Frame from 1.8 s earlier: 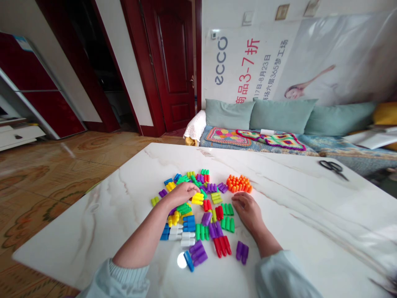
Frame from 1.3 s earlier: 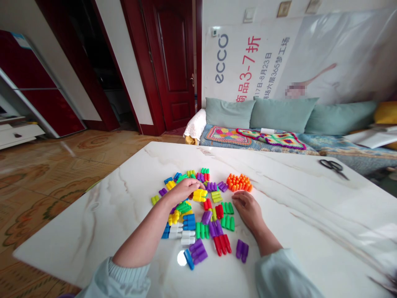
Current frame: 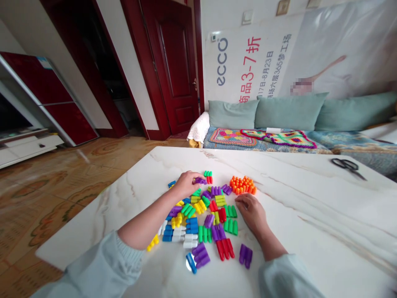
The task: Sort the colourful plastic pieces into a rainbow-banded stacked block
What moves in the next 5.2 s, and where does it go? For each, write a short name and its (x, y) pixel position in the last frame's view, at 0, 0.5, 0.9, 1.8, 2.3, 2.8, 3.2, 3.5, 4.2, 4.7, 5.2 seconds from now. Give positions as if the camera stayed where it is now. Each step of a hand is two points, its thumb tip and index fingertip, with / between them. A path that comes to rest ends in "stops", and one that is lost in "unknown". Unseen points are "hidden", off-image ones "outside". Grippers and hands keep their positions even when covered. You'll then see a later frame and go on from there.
purple ribbed plastic piece: (209, 220) (209, 220) (209, 220) (209, 220) hidden hidden hidden (216, 213) (220, 206) (248, 199) (234, 194)
purple ribbed plastic piece: (218, 233) (218, 233) (218, 233) (218, 233) (218, 233) (215, 228) (214, 224) (197, 225) stops
small purple plastic piece: (246, 256) (246, 256) (246, 256) (246, 256) (246, 256) (246, 256) (246, 256) (246, 256) (246, 256) (246, 256) (239, 241)
narrow blue plastic piece: (192, 263) (192, 263) (192, 263) (192, 263) (192, 263) (189, 269) stops
red plastic block: (225, 248) (225, 248) (225, 248) (225, 248) (225, 248) (225, 248) (225, 248) (225, 248) (225, 248) (233, 249) (227, 244)
left hand: (198, 186)/(205, 180) (175, 210)/(180, 195) (182, 216)/(187, 204) (194, 216)/(204, 212) (227, 273)/(230, 227) (215, 236)/(221, 218) (212, 227)/(220, 223) (214, 208)/(215, 203) (219, 209)/(213, 202) (243, 294)/(253, 257) (234, 271)/(241, 239)
right hand: (238, 201)/(235, 202) (239, 202)/(236, 202) (239, 202)/(236, 202) (239, 202)/(236, 202) (233, 201)/(231, 196) (232, 202)/(228, 197) (231, 202)/(230, 204) (231, 202)/(229, 202) (219, 213)/(222, 197) (255, 199)/(251, 191) (242, 198)/(243, 194)

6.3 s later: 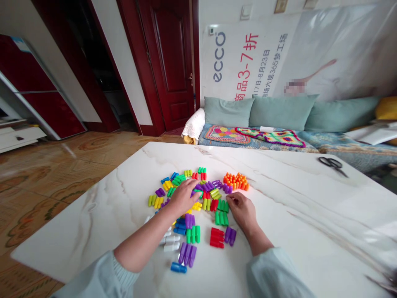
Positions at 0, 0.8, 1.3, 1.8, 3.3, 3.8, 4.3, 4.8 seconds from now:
purple ribbed plastic piece: (195, 197) (195, 197) (190, 191) (217, 194) (236, 190) stops
purple ribbed plastic piece: hidden hidden (189, 203) hidden (190, 201) (199, 198) (218, 201) (230, 192)
left hand: (200, 193)/(204, 182) (196, 189)/(204, 186) (191, 184)/(194, 187) (212, 193)/(212, 190) (186, 205)/(196, 196) (199, 197)/(204, 192) (221, 194)/(217, 183) (220, 196)/(217, 186)
right hand: (229, 198)/(227, 200) (229, 198)/(228, 199) (229, 197)/(228, 199) (221, 200)/(220, 196) (230, 196)/(230, 202) (220, 201)/(220, 204) (218, 208)/(214, 194) (228, 196)/(230, 185)

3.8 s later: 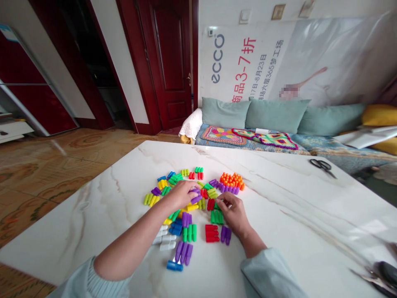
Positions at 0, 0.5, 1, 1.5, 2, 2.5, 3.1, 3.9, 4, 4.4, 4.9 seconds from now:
purple ribbed plastic piece: (196, 197) (215, 200) (228, 192) (249, 194) (244, 191) stops
purple ribbed plastic piece: (196, 193) (196, 193) (196, 193) (196, 193) (196, 193) (196, 193) (196, 196) (226, 190) (228, 190) (228, 198) (223, 191)
red plastic block: (212, 233) (212, 233) (212, 233) (212, 233) (212, 233) (212, 233) (212, 233) (212, 233) (212, 233) (212, 233) (209, 225)
left hand: (196, 196)/(201, 191) (219, 193)/(214, 183) (217, 195)/(215, 185) (200, 176)/(198, 173) (192, 170)/(191, 168) (180, 186)/(183, 182) (193, 199)/(201, 194) (221, 203)/(227, 190) (220, 206)/(226, 191) (225, 244)/(230, 228) (214, 235)/(217, 223)
right hand: (217, 200)/(217, 203) (216, 207)/(211, 193) (225, 195)/(227, 185) (242, 195)/(250, 190) (245, 194)/(249, 187) (248, 191)/(248, 187) (228, 196)/(225, 194) (226, 194)/(226, 189) (229, 193)/(229, 187) (228, 199)/(226, 194) (224, 202)/(222, 204)

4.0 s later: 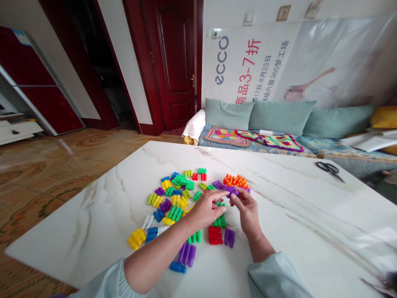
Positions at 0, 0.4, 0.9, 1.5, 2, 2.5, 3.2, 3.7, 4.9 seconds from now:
purple ribbed plastic piece: (232, 192) (232, 200) (226, 193) stops
purple ribbed plastic piece: (218, 185) (218, 185) (218, 185) (218, 185) (218, 185) (222, 185) (218, 182) (221, 197) (235, 195)
red plastic block: (215, 235) (215, 235) (213, 227) (212, 231) stops
left hand: (224, 208)/(231, 193) (229, 247)/(234, 231) (218, 237)/(220, 225) (218, 237)/(219, 225) (218, 234)/(220, 225) (221, 190)/(222, 178) (218, 184)/(218, 180) (219, 201)/(219, 197) (204, 290)/(219, 267)
right hand: (233, 194)/(233, 189) (232, 201)/(229, 196) (228, 203)/(226, 206) (225, 206)/(222, 197) (224, 204)/(222, 197) (224, 203)/(221, 205) (223, 202)/(219, 205) (222, 199)/(220, 193) (236, 201)/(235, 204)

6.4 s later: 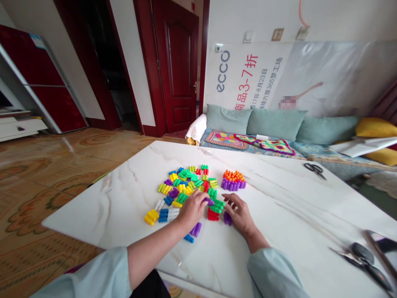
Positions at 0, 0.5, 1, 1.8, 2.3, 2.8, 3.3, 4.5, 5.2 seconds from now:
purple ribbed plastic piece: (208, 201) (212, 212) (213, 208) (245, 193) (242, 187) stops
purple ribbed plastic piece: (174, 193) (174, 193) (174, 193) (174, 193) (174, 193) (174, 193) hidden (213, 207) (228, 195)
small purple plastic piece: (228, 219) (228, 219) (228, 219) (228, 219) (228, 219) (227, 217) (222, 204) hidden (222, 206)
left hand: (206, 201)/(211, 200) (207, 206)/(209, 207) (211, 208)/(209, 206) (206, 261)/(216, 235) (206, 259)/(216, 235) (206, 250)/(216, 234) (185, 198)/(189, 190) (213, 210)/(209, 201) (220, 266)/(232, 253)
right hand: (225, 203)/(222, 197) (224, 201)/(225, 201) (222, 203)/(218, 198) (251, 192)/(249, 189) (249, 190)/(251, 185) (226, 221)/(223, 209) (220, 207)/(221, 200) (215, 212)/(214, 207) (232, 196)/(228, 192)

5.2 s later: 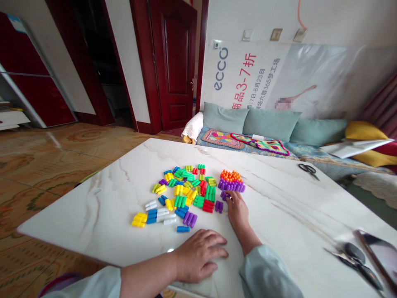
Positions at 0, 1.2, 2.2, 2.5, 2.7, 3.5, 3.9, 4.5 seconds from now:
large purple plastic piece: (190, 219) (190, 219) (193, 220) (195, 215) (196, 210) (204, 244) (203, 241) (196, 228)
purple ribbed plastic piece: (163, 182) hidden hidden hidden hidden (235, 195) stops
left hand: (218, 271)/(230, 257) (167, 183)/(165, 175) (191, 231)/(191, 214) (191, 219)/(193, 208) (190, 212)/(192, 207) (211, 247)/(209, 245) (210, 246)/(208, 246) (200, 233)/(204, 215)
right hand: (229, 197)/(225, 192) (224, 196)/(224, 202) (224, 197)/(224, 203) (219, 203)/(217, 203) (207, 215)/(204, 204) (237, 195)/(237, 193) (235, 196)/(235, 200) (216, 208)/(216, 205)

